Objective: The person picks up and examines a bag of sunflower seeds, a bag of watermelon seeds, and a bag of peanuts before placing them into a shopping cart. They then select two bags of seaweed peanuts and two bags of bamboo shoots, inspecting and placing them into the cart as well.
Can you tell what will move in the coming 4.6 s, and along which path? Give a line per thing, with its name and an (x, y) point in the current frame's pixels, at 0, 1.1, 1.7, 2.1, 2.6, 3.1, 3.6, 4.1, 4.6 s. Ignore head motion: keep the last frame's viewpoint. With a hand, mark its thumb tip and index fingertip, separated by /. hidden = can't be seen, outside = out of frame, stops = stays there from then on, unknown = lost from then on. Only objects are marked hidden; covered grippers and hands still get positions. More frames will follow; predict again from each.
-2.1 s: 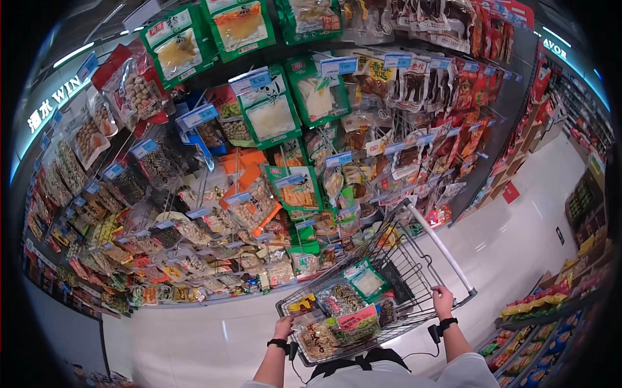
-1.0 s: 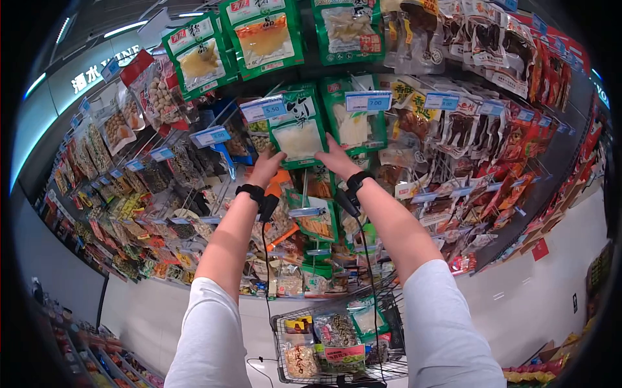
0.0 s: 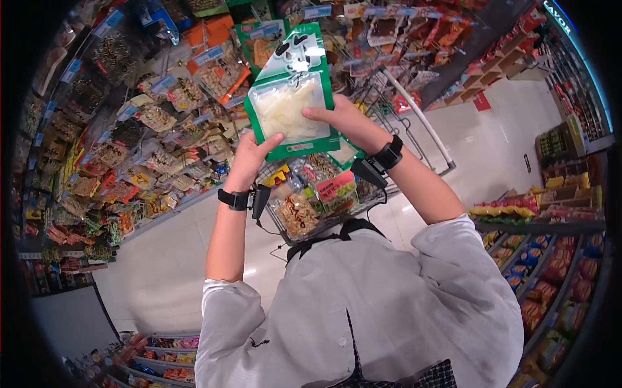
green bag of sliced bamboo shoots: (290, 101) (376, 160) (390, 140) (399, 141) (442, 131) (427, 154) (399, 139) (366, 140) (355, 149)
left hand: (280, 134)/(281, 124) (376, 185)/(368, 179) (393, 165)/(387, 156) (392, 161)/(397, 145) (438, 153)/(414, 129) (426, 160)/(423, 153) (407, 157)/(400, 152) (373, 157)/(364, 152) (378, 183)/(365, 165)
right hand: (308, 109)/(302, 104) (396, 144)/(388, 138) (436, 107)/(432, 89) (439, 122)/(434, 113) (468, 115)/(473, 117) (444, 115)/(436, 116) (435, 134)/(421, 134) (419, 128)/(403, 126) (369, 167)/(357, 170)

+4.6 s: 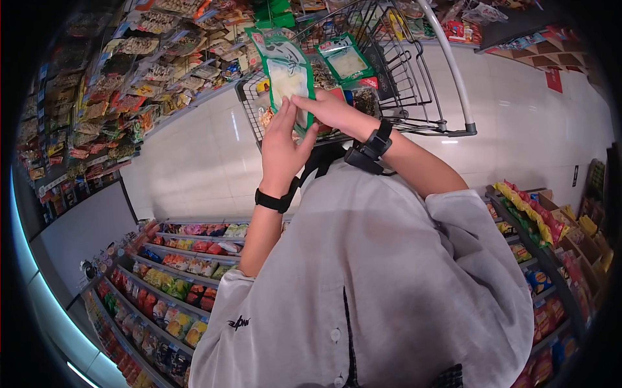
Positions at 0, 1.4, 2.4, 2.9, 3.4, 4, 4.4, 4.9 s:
green bag of sliced bamboo shoots: (287, 76) (313, 69) stops
wire shopping cart: (355, 82) (355, 82) (340, 70) (353, 89) (370, 86) (373, 78) stops
left hand: (308, 125)/(292, 99) (306, 89)/(302, 85) (266, 154)/(264, 154) (267, 148)/(270, 149) (285, 146)/(282, 150) outside unknown
right hand: (293, 103)/(290, 102) (325, 88)/(327, 84) (458, 106)/(467, 112) (465, 146)/(475, 147) (486, 164)/(489, 161) outside unknown

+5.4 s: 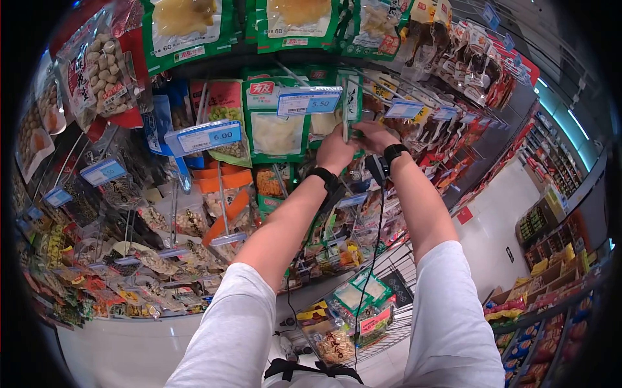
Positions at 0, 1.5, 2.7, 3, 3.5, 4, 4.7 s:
green bag of bamboo shoot tips: (348, 114) (453, 318) (429, 334) (436, 319) (395, 344) (368, 357) (361, 355)
left hand: (351, 140)/(341, 125) (443, 351)/(450, 336) (419, 353)/(413, 347) (427, 353)/(409, 339) (396, 368)/(387, 356) (355, 376)/(354, 373) (353, 375)/(351, 373)
right hand: (355, 124)/(353, 125) (450, 333)/(439, 325) (443, 346)/(430, 351) (439, 347)/(428, 342) (432, 351)/(434, 337) (396, 369)/(389, 364) (382, 369)/(377, 365)

